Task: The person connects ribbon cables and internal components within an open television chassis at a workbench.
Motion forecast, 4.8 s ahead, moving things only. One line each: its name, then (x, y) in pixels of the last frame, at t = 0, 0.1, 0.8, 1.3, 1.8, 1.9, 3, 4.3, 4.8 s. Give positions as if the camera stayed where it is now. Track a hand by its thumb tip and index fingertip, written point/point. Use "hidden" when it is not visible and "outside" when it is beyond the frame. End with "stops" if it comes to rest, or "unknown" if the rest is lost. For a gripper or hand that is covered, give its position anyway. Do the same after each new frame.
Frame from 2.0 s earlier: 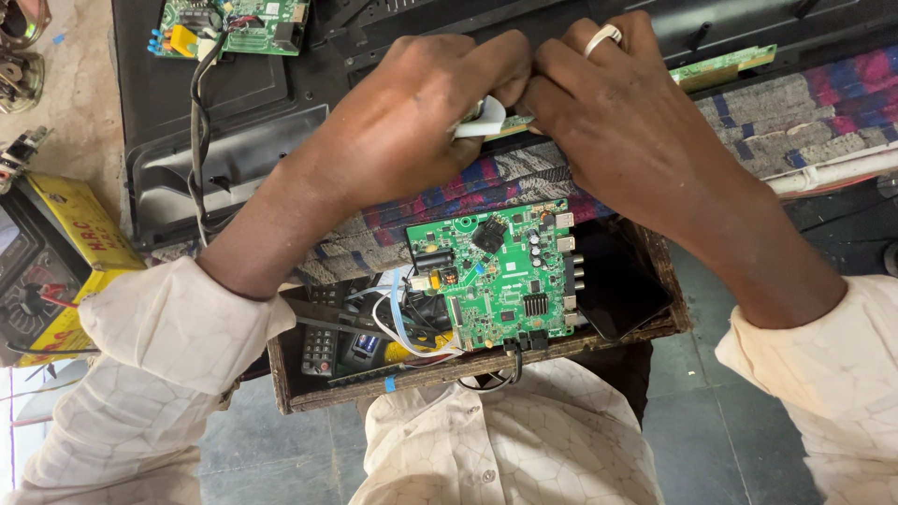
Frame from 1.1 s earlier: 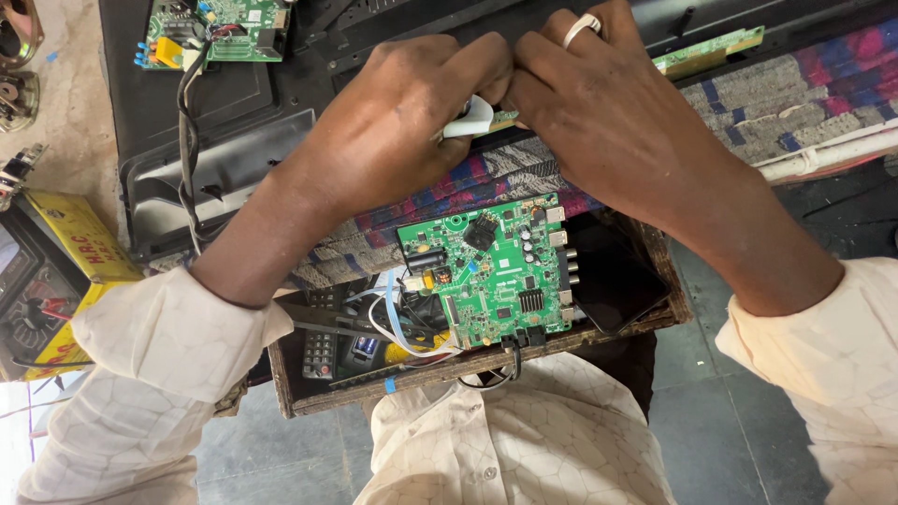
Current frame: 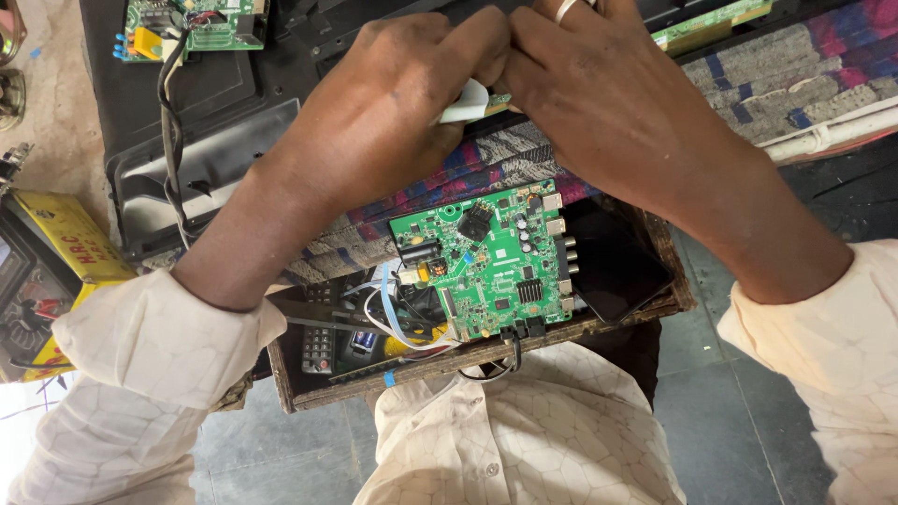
small green adapter circuit board: hidden (450, 92) (431, 89) (451, 96) (441, 72) (441, 75) (446, 69) (434, 90) (433, 88)
white flat ribbon cable with blue ends: (467, 102) (466, 98) (452, 99) (466, 106) (458, 86) (459, 89) (463, 83) (464, 94) (461, 92)
left hand: (461, 96)/(474, 54) (462, 96)/(476, 46) (451, 106)/(448, 64) (457, 101)/(468, 66) (454, 106)/(455, 62) (453, 106)/(455, 62) (457, 113)/(458, 54) (449, 123)/(453, 66) (447, 117)/(454, 66)

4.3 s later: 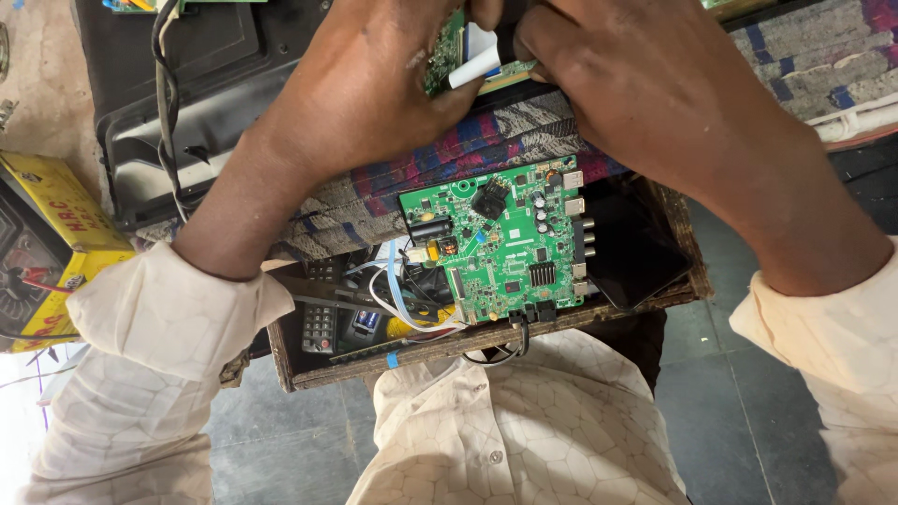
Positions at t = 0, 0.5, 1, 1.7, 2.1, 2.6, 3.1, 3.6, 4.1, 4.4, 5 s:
small green adapter circuit board: (445, 53) (444, 50) (439, 36) (437, 39) (443, 43) (443, 40) (441, 38) (440, 44) (442, 40) (447, 48) (447, 39)
left hand: (460, 93)/(468, 24) (458, 85)/(468, 24) (461, 78)/outside (470, 60)/(469, 2) (470, 70)/(476, 4) (470, 78)/(471, 9) (470, 75)/(476, 3) (463, 77)/(475, 12) stops
right hand: (579, 62)/(532, 34) (575, 56)/(537, 31) (576, 49)/(544, 37) (575, 43)/(543, 32) (578, 43)/(546, 33) (575, 40)/(548, 34) (573, 43)/(544, 37) (575, 41)/(548, 38) (579, 43)/(547, 40) stops

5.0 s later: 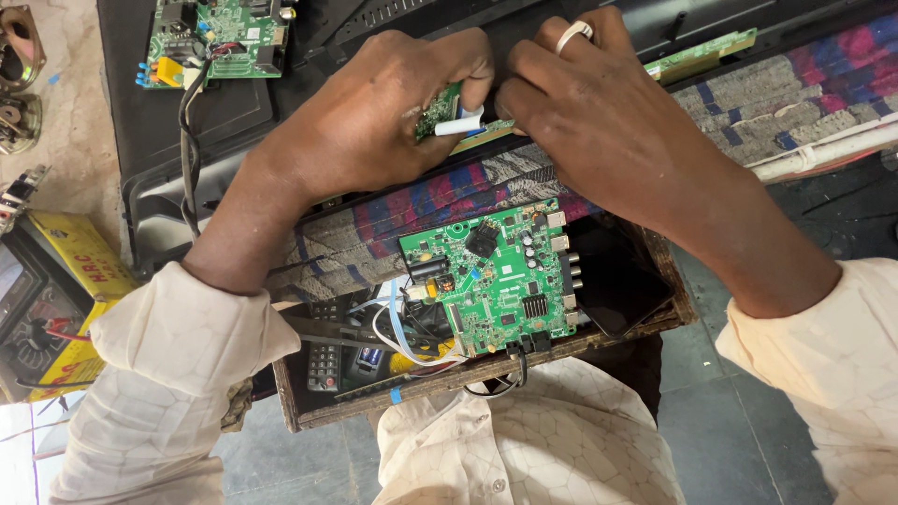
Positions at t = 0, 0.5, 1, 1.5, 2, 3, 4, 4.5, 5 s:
small green adapter circuit board: (439, 109) (432, 107) (437, 124) (374, 109) (277, 86) (346, 202) (338, 168) (350, 173) (335, 169)
white flat ribbon cable with blue ends: (462, 121) (458, 120) (458, 127) (476, 133) (344, 90) (403, 220) (405, 163) (412, 178) (401, 174)
left hand: (459, 137)/(463, 93) (454, 137)/(449, 95) (455, 138)/(456, 90) (454, 137)/(473, 97) (392, 121)/(324, 24) (399, 246)/(391, 168) (413, 182)/(417, 168) (411, 193)/(420, 187) (415, 185)/(421, 187)
right hand: (551, 112)/(525, 109) (543, 108)/(528, 109) (540, 113)/(527, 112) (551, 116)/(523, 108) (546, 119)/(514, 113) (473, 245)/(467, 234) (474, 185)/(502, 103) (474, 178)/(492, 94) (469, 176)/(469, 114)

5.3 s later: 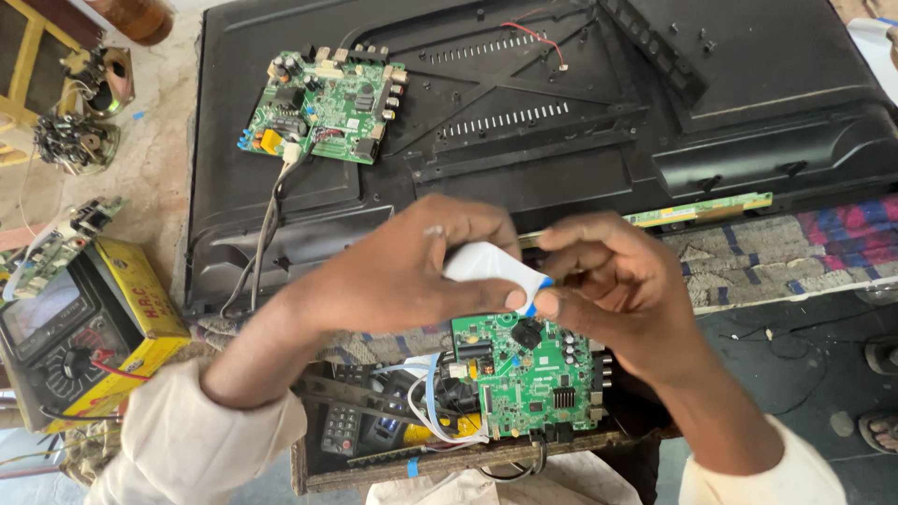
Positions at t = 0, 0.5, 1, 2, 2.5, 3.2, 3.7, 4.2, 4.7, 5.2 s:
small green adapter circuit board: (451, 278) (457, 271) (429, 288) hidden hidden (440, 220) (447, 215) (454, 202) (453, 199) (468, 194)
white flat ribbon cable with blue ends: (495, 269) (539, 252) (455, 362) (512, 244) (533, 201) (496, 222) (506, 228) (508, 214) (507, 222) (519, 220)
left hand: (525, 309)/(517, 284) (516, 261)/(502, 176) (435, 371)/(432, 349) unknown
right hand: (545, 304)/(548, 244) (557, 276)/(546, 241) (486, 419)/(473, 393) unknown

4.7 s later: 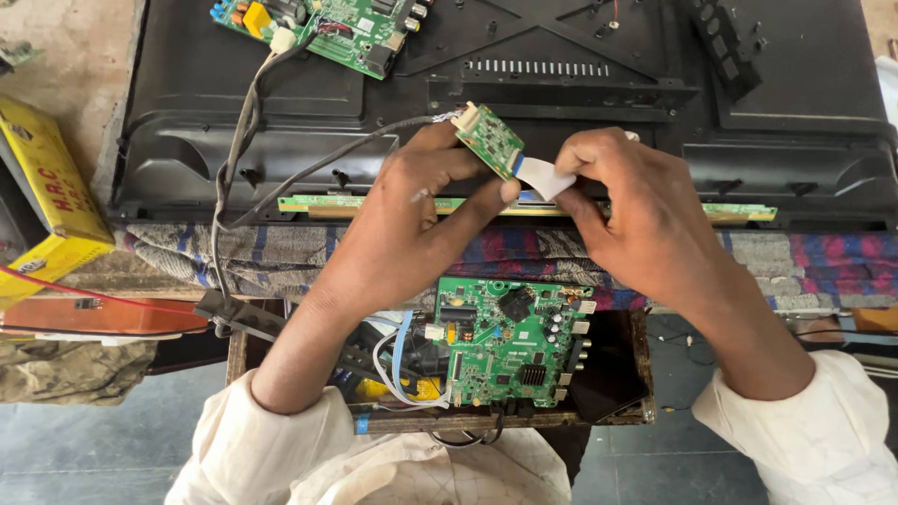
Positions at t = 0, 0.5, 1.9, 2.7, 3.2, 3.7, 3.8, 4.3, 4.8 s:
small green adapter circuit board: (490, 139) (506, 137) (506, 131) (500, 86) (521, 88) (582, 72) (586, 75) (597, 98) (596, 103)
white flat ribbon cable with blue ends: (543, 177) (553, 178) (545, 179) (558, 149) (551, 146) (582, 149) (582, 151) (580, 161) (578, 163)
left hand: (511, 194)/(513, 173) (496, 216)/(510, 179) (502, 185)/(506, 160) (520, 140)/(497, 91) (565, 171)/(484, 47) (549, 183)/(546, 20) (552, 182)/(557, 15) (545, 192)/(596, 46) (548, 195)/(596, 64)
right hand: (555, 193)/(572, 158) (565, 200)/(582, 169) (556, 198)/(587, 171) (554, 194)/(608, 130) (559, 183)/(601, 166) (570, 189)/(613, 163) (574, 195)/(609, 161) (582, 198)/(613, 159) (578, 197)/(612, 167)

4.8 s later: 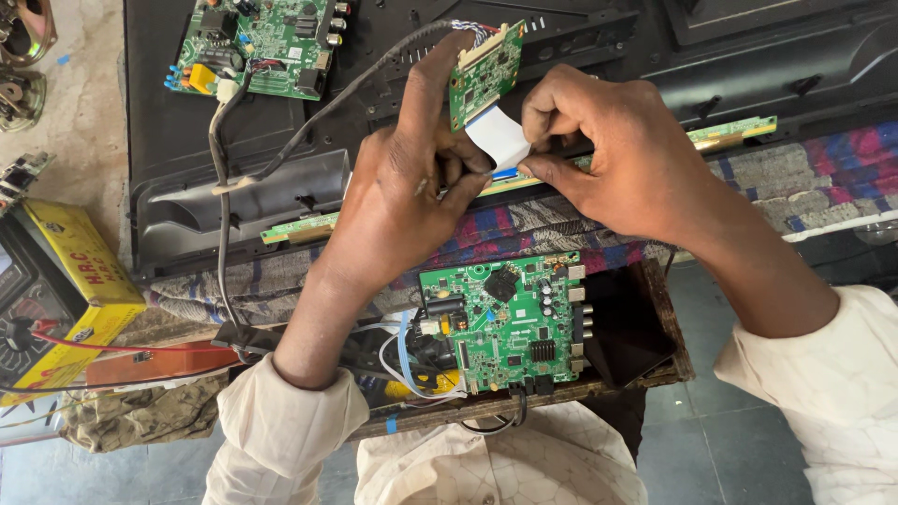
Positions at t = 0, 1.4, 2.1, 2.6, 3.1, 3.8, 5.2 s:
small green adapter circuit board: (485, 74) (480, 88) (478, 92) (476, 88) (480, 88) (484, 91) (477, 72)
left hand: (484, 177)/(455, 39) (453, 186)/(434, 63) (460, 190)/(444, 55) (460, 188)/(439, 66) (462, 186)/(440, 66) (458, 182)/(438, 65) (474, 186)/(452, 33)
right hand: (522, 169)/(537, 130) (523, 174)/(530, 142) (521, 180)/(524, 150) (516, 171)/(525, 144) (514, 175)/(519, 150) (516, 172)/(518, 141) (524, 157)/(520, 114)

